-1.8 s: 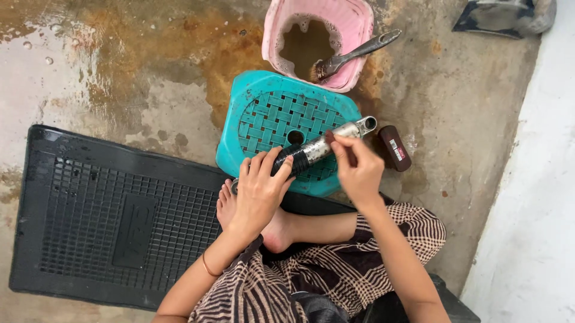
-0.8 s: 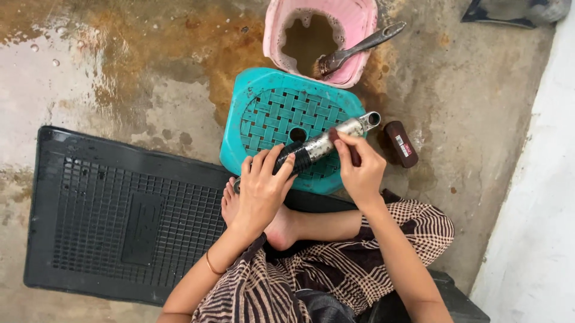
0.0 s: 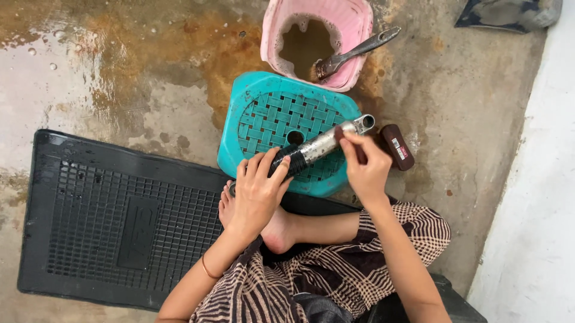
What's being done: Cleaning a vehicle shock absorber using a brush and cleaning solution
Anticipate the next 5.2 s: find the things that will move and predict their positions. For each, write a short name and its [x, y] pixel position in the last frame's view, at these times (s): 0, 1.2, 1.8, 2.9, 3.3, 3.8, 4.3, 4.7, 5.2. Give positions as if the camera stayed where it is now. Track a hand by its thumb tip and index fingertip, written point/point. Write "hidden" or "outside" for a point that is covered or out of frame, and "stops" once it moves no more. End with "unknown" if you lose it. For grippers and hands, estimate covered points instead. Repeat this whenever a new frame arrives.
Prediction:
black and silver shock absorber: [302, 154] [302, 153] [302, 154] [301, 154] [301, 152] [300, 152] [294, 162] [283, 171] [277, 167]
folded reddish-brown sandpaper: [349, 143] [348, 138] [342, 144] [363, 134] [336, 147] [361, 143] [386, 140] [369, 161] [364, 150]
left hand: [290, 173]/[286, 160] [291, 174]/[287, 158] [291, 174]/[286, 160] [292, 175]/[285, 158] [293, 174]/[286, 156] [289, 171]/[282, 153] [283, 176]/[274, 155] [268, 183]/[254, 166] [265, 178]/[251, 162]
right hand: [341, 139]/[343, 138] [343, 135]/[341, 137] [332, 137]/[334, 138] [357, 127]/[358, 127] [330, 145]/[331, 146] [385, 113]/[377, 109] [368, 142]/[367, 130] [347, 162]/[354, 142] [343, 153]/[347, 136]

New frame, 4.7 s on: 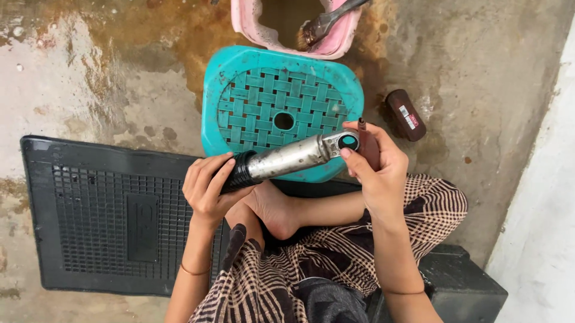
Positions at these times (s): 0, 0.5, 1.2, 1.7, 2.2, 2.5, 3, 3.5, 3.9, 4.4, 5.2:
black and silver shock absorber: [269, 164] [262, 160] [268, 148] [270, 149] [270, 147] [270, 146] [270, 146] [273, 148] stops
folded reddish-brown sandpaper: [367, 144] [361, 131] [331, 149] [335, 149] [335, 145] [334, 144] [333, 147] [359, 132] [336, 128] [354, 120] [354, 120]
left hand: [255, 178]/[236, 160] [251, 172]/[232, 157] [260, 164]/[247, 143] [263, 165]/[252, 143] [263, 163]/[251, 142] [262, 162]/[251, 141] [264, 162]/[252, 141] [264, 163]/[255, 141] stops
right hand: [340, 148]/[348, 123] [336, 136]/[340, 116] [321, 142]/[330, 124] [321, 141]/[333, 129] [322, 138]/[335, 125] [320, 137]/[340, 120] [321, 140]/[332, 131] [359, 132]/[369, 114] [335, 131]/[334, 123] [334, 118]/[351, 107] [357, 122]/[356, 105]

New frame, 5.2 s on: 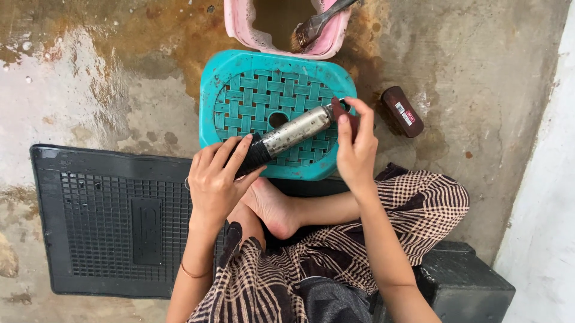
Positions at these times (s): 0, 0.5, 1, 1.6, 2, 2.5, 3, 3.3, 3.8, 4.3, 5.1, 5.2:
folded reddish-brown sandpaper: [344, 117] [306, 145] [323, 128] [310, 132] [296, 146] [309, 138] [326, 121] [324, 123] [292, 144] [310, 132] [307, 128] [304, 128]
left hand: [263, 162]/[249, 138] [263, 162]/[250, 139] [260, 164]/[249, 140] [262, 164]/[249, 140] [261, 163]/[249, 139] [262, 163]/[249, 138] [262, 163]/[247, 137] [261, 163]/[247, 138] [261, 163]/[247, 137] [261, 163]/[248, 138] [242, 179]/[195, 152] [242, 177]/[200, 153]
right hand: [347, 118]/[346, 102] [302, 144]/[300, 140] [320, 126]/[318, 123] [307, 134]/[306, 132] [294, 149]/[290, 144] [304, 138]/[304, 139] [324, 121]/[321, 115] [323, 125]/[318, 118] [292, 148]/[288, 141] [307, 132]/[304, 132] [309, 131]/[302, 121] [308, 131]/[301, 121]

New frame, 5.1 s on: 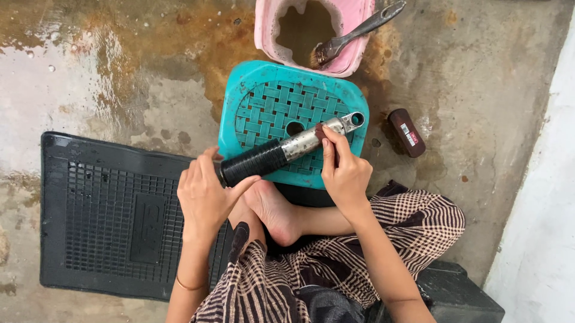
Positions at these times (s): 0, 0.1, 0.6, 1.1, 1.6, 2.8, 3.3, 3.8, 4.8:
black and silver shock absorber: [281, 151] [282, 149] [282, 151] [284, 150] [284, 152] [294, 141] stops
folded reddish-brown sandpaper: [325, 138] [323, 137] [350, 129] [345, 137] [318, 150] [329, 135] [338, 128] [335, 129] [352, 120]
left hand: [258, 181]/[217, 151] [257, 179]/[220, 153] [259, 180]/[232, 155] [261, 182]/[234, 157] [262, 184]/[235, 155] [268, 169]/[245, 137] stops
right hand: [327, 141]/[321, 131] [327, 141]/[321, 130] [351, 129]/[348, 119] [340, 134]/[338, 132] [315, 151]/[312, 145] [329, 133]/[324, 125] [335, 125]/[332, 120] [334, 125]/[329, 120] [353, 119]/[353, 108]

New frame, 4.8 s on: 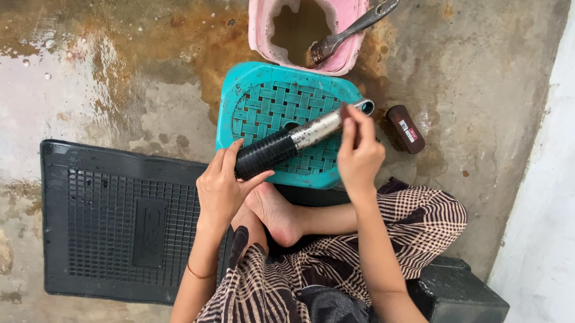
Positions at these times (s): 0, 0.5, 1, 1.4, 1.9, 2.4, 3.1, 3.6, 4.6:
folded reddish-brown sandpaper: [349, 120] [361, 120] [310, 144] [337, 127] [343, 125] [349, 123] [327, 138] [355, 124] [319, 142]
right hand: [350, 119]/[349, 108] [362, 119]/[359, 107] [309, 149]/[307, 139] [339, 127]/[335, 115] [342, 124]/[341, 111] [350, 124]/[348, 112] [324, 138]/[322, 127] [356, 126]/[354, 112] [319, 144]/[317, 131]

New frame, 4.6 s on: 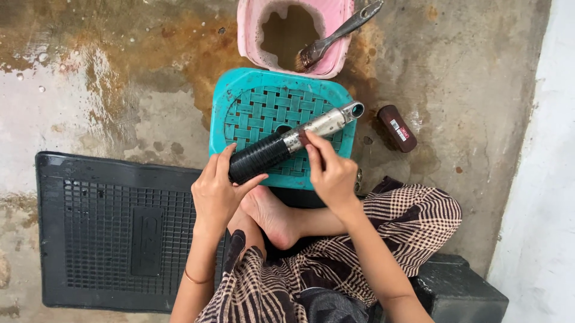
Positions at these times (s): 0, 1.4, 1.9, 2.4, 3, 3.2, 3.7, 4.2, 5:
folded reddish-brown sandpaper: [309, 144] [333, 125] [304, 143] [327, 129] [329, 126] [336, 124] [342, 120] [310, 141] [308, 142]
right hand: [309, 145]/[307, 133] [330, 126]/[328, 115] [303, 147]/[300, 135] [327, 129]/[324, 121] [328, 128]/[325, 117] [334, 125]/[334, 114] [341, 121]/[338, 110] [307, 144]/[303, 133] [309, 145]/[302, 133]

